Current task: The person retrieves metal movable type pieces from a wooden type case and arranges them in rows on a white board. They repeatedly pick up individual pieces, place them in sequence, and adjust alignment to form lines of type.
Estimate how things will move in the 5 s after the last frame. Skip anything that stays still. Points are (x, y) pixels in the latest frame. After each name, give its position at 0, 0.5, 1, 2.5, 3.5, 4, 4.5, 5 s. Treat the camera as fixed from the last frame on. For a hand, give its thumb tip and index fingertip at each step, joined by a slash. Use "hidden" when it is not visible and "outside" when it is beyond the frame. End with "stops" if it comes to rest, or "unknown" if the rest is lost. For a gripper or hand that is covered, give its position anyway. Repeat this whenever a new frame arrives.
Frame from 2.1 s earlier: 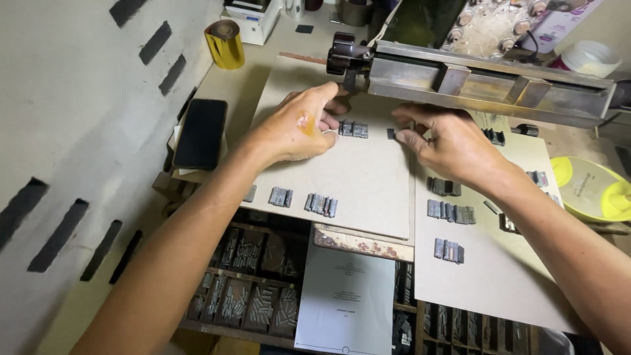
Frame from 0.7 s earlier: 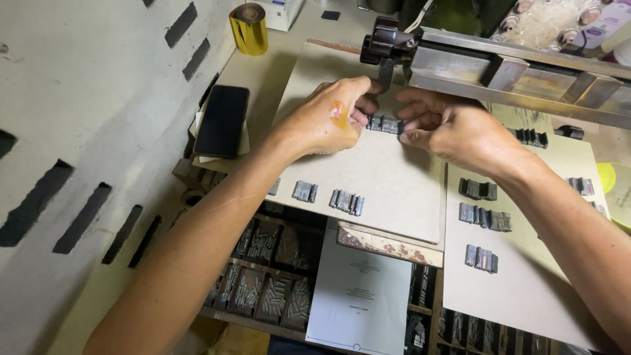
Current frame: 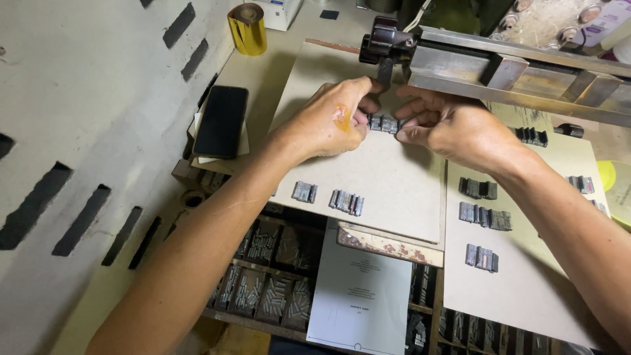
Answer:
short row of metal type: (382, 124) (384, 122) (414, 122) stops
left hand: (361, 130)/(380, 94) (370, 134)/(379, 98) (364, 131)/(361, 110) (466, 152)/(473, 142) (464, 156)/(489, 140) (460, 162)/(495, 139) (487, 138)/(470, 146) (491, 139)/(457, 139)
right hand: (404, 137)/(390, 108) (400, 137)/(392, 100) (399, 133)/(391, 102) (544, 168)/(530, 140) (542, 166)/(528, 141) (549, 171)/(534, 146) (552, 150)/(545, 131) (529, 142)/(526, 132)

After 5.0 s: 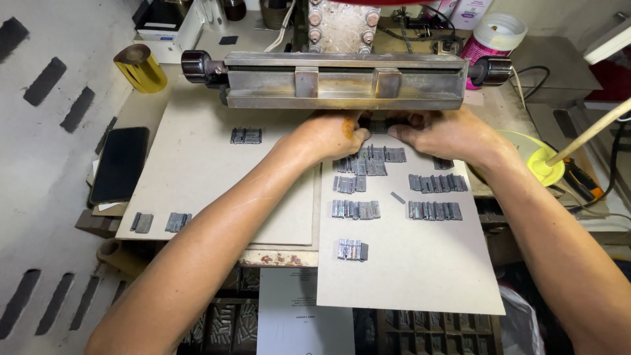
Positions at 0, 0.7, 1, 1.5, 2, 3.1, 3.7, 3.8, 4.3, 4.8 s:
bunch of metal type pieces: (378, 126) (379, 126) (378, 127) (374, 125) (371, 120) (298, 154) (277, 146) (277, 135) stops
bunch of dark metal type pieces: (399, 122) (402, 123) (415, 125) hidden hidden (416, 128) stops
left hand: (369, 134)/(350, 138) (371, 130)/(355, 133) (370, 130)/(357, 135) (376, 124)/(359, 129) (376, 133)/(357, 137) (254, 166)/(265, 141) (202, 165)/(211, 136) (213, 164)/(220, 134) (234, 142)/(240, 116) (225, 150)/(232, 135)
right hand: (396, 131)/(395, 123) (405, 129)/(412, 125) (408, 133)/(414, 128) (390, 140)/(394, 140) (382, 133)/(380, 120) (291, 163)/(284, 158) (265, 165)/(270, 151) (260, 153)/(267, 138) (254, 153)/(278, 145) (299, 161)/(278, 141)

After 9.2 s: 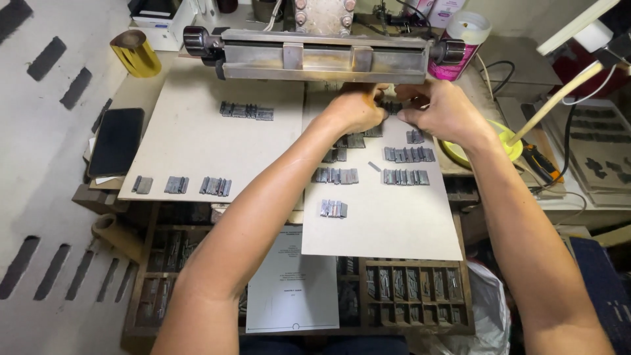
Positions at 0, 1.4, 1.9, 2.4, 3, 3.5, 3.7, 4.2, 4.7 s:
bunch of dark metal type pieces: (391, 106) (288, 112) (283, 117) (283, 113) (290, 114) (281, 114) (279, 113) (281, 113) (272, 114)
left hand: (379, 119)/(375, 109) (284, 127)/(284, 118) (214, 115)/(218, 93) (214, 123)/(218, 95) (214, 122)/(219, 95) (214, 117)/(225, 95) (215, 118)/(227, 92) (216, 113)/(227, 94) (213, 116)/(220, 89)
right hand: (399, 115)/(394, 97) (295, 124)/(290, 119) (282, 126)/(279, 110) (274, 117)/(273, 105) (295, 121)/(283, 100) (283, 126)/(274, 103) (276, 126)/(268, 103) (277, 124)/(268, 101) (262, 120)/(262, 109)

